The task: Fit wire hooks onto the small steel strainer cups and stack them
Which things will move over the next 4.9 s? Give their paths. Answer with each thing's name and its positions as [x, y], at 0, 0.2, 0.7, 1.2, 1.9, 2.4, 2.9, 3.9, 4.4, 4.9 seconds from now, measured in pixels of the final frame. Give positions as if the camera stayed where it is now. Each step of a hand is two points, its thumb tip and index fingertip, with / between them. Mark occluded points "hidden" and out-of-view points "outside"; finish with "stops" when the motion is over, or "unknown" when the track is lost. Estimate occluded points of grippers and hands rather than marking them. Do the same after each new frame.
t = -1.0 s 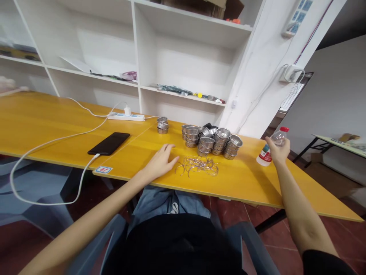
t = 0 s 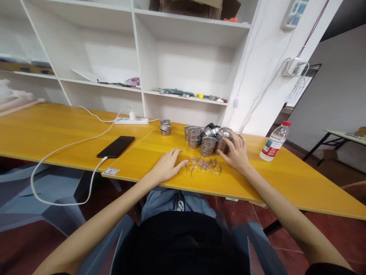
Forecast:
small steel strainer cup: [194, 131] [194, 131] [194, 131] [195, 131] [195, 129] [189, 124] [185, 119] [179, 140] [178, 142] [181, 142]
curved wire hook: hidden hidden hidden hidden hidden hidden hidden [186, 154] [188, 150] [188, 139]
left hand: [187, 161]/[183, 153] [187, 154]/[184, 147] [194, 129]/[193, 125] [196, 134]/[195, 133] [196, 131]/[194, 134] [189, 125]/[189, 128] [185, 122]/[185, 125] [184, 145]/[181, 138] [183, 146]/[180, 137] [184, 151]/[185, 136]
right hand: [220, 150]/[222, 139] [203, 155]/[200, 155] [194, 152]/[190, 155] [195, 155]/[189, 156] [195, 156]/[191, 158] unknown

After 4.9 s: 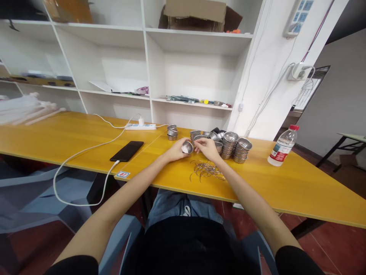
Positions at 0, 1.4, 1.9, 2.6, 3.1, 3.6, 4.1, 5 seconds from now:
left hand: [190, 155]/[191, 141] [190, 157]/[195, 140] [190, 157]/[195, 140] [191, 158]/[194, 142] [191, 158]/[194, 144] [191, 158]/[195, 146] [196, 162]/[196, 139] [194, 158]/[191, 149]
right hand: [192, 142]/[194, 144] [191, 145]/[190, 146] [191, 146]/[189, 146] [190, 147]/[190, 147] [190, 149]/[191, 150] [191, 148]/[191, 150] [196, 147]/[196, 148] [190, 150]/[190, 152]

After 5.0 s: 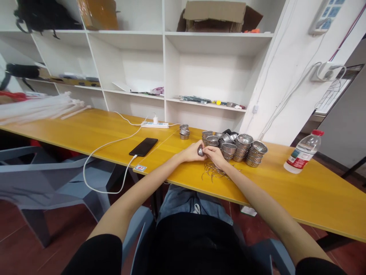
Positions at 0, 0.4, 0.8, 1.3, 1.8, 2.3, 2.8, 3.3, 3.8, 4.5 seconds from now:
small steel strainer cup: [201, 150] [201, 150] [201, 150] [200, 149] [197, 149] [198, 149] [188, 144] [185, 138] stops
left hand: [206, 158]/[203, 150] [206, 158]/[202, 148] [206, 158]/[201, 148] [204, 158]/[198, 147] [201, 156]/[196, 145] [200, 156]/[198, 146] [192, 148]/[188, 139] [185, 142]/[185, 136] [202, 154]/[202, 153] [201, 152]/[202, 151]
right hand: [202, 150]/[202, 153] [203, 150]/[203, 151] [202, 150]/[203, 153] [205, 146]/[203, 147] [200, 152]/[201, 160] [199, 156]/[197, 157] [202, 150]/[201, 153] [209, 144]/[205, 144] [206, 146]/[203, 147] [213, 163]/[206, 160]

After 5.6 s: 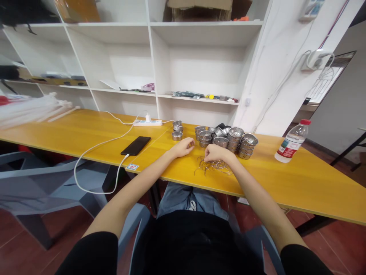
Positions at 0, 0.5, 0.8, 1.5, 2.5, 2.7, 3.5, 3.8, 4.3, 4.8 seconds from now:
right hand: [206, 161]/[207, 160] [203, 152]/[205, 151] [204, 145]/[207, 145] [206, 145]/[207, 144] [206, 145]/[206, 144] [207, 145]/[207, 144] [207, 145]/[208, 145] [205, 145]/[207, 144] [206, 147]/[209, 145] [201, 148]/[203, 146]

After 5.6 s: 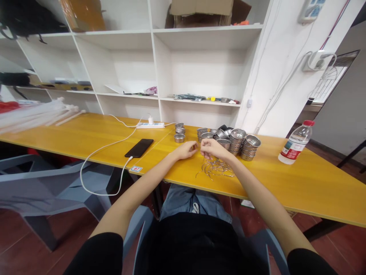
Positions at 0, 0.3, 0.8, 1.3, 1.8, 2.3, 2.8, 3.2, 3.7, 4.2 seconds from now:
tangle of wire hooks: [217, 166] [217, 167] [216, 168] [221, 168] [227, 169] stops
right hand: [201, 151]/[203, 149] [200, 156]/[203, 152] [198, 157]/[202, 153] [206, 155]/[212, 151] [216, 155]/[219, 151] [209, 155]/[213, 151] [220, 155]/[223, 150] [211, 156]/[216, 151] [216, 154]/[220, 150] [216, 153]/[216, 149]

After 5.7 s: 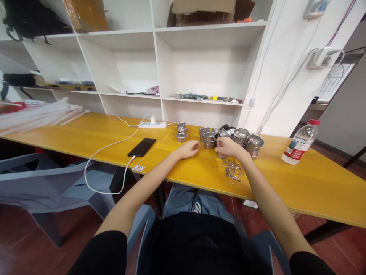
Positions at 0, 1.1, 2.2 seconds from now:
left hand: [198, 150]/[199, 149] [206, 138]/[206, 133] [209, 142]/[210, 142]
right hand: [218, 151]/[219, 148] [210, 133]/[206, 133] [209, 134]/[210, 136]

